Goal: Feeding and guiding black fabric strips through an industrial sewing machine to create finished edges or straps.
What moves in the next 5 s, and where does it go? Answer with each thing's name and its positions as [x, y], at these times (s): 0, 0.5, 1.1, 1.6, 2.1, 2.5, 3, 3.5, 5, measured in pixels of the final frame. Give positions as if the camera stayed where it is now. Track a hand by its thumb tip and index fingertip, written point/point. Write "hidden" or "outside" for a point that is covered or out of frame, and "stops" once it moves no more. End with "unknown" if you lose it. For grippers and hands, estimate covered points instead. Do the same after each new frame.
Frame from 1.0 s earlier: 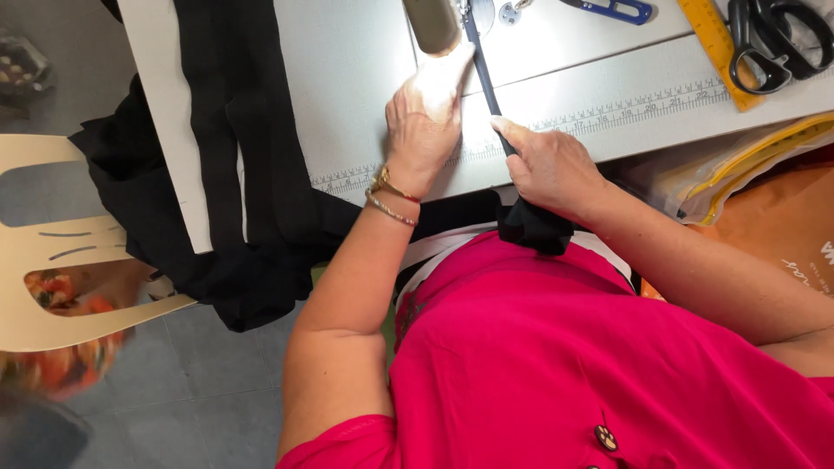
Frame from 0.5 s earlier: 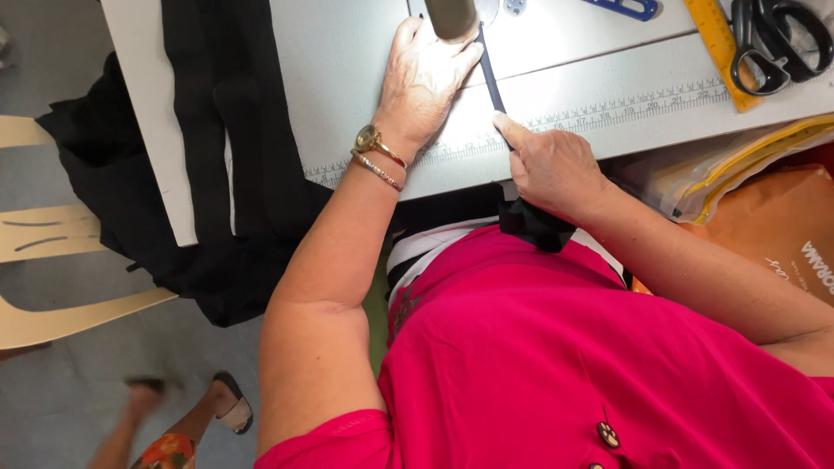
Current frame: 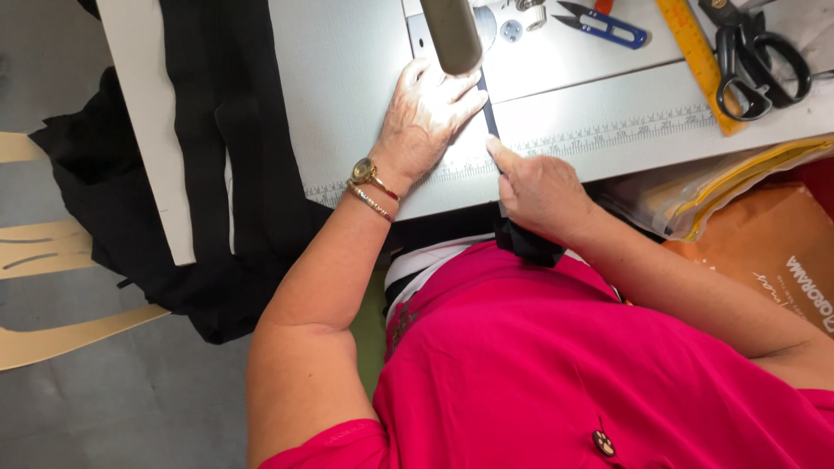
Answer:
folded black fabric strip: [496, 143] [488, 133] [504, 180] [497, 171] [491, 170] [494, 188] [497, 171] [488, 149] [497, 163]
left hand: [471, 98]/[478, 98] [469, 90]/[465, 93] [432, 56]/[449, 43] [472, 94]/[480, 81] [463, 92]/[480, 90] [477, 115]/[479, 102] [445, 83]/[461, 63] [444, 92]/[457, 88] [490, 125]/[483, 88]
right hand: [510, 184]/[491, 140] [499, 176]/[486, 147] [495, 130]/[501, 133] [499, 123]/[477, 95] [487, 116]/[475, 103] [481, 127]/[497, 143] [472, 96]/[475, 97] [484, 129]/[474, 104] [506, 179]/[505, 137]

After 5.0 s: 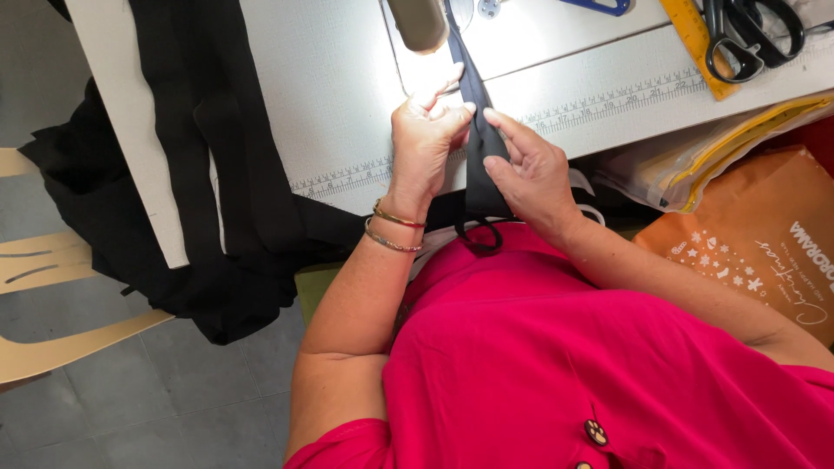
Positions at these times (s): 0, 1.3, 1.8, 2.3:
left hand: [472, 105]/[462, 67] [483, 127]/[459, 93] [482, 136]/[442, 90] [434, 55]/[442, 33]
right hand: [492, 160]/[488, 116] [509, 164]/[494, 145] [483, 116]/[486, 125] [482, 128]/[475, 67]

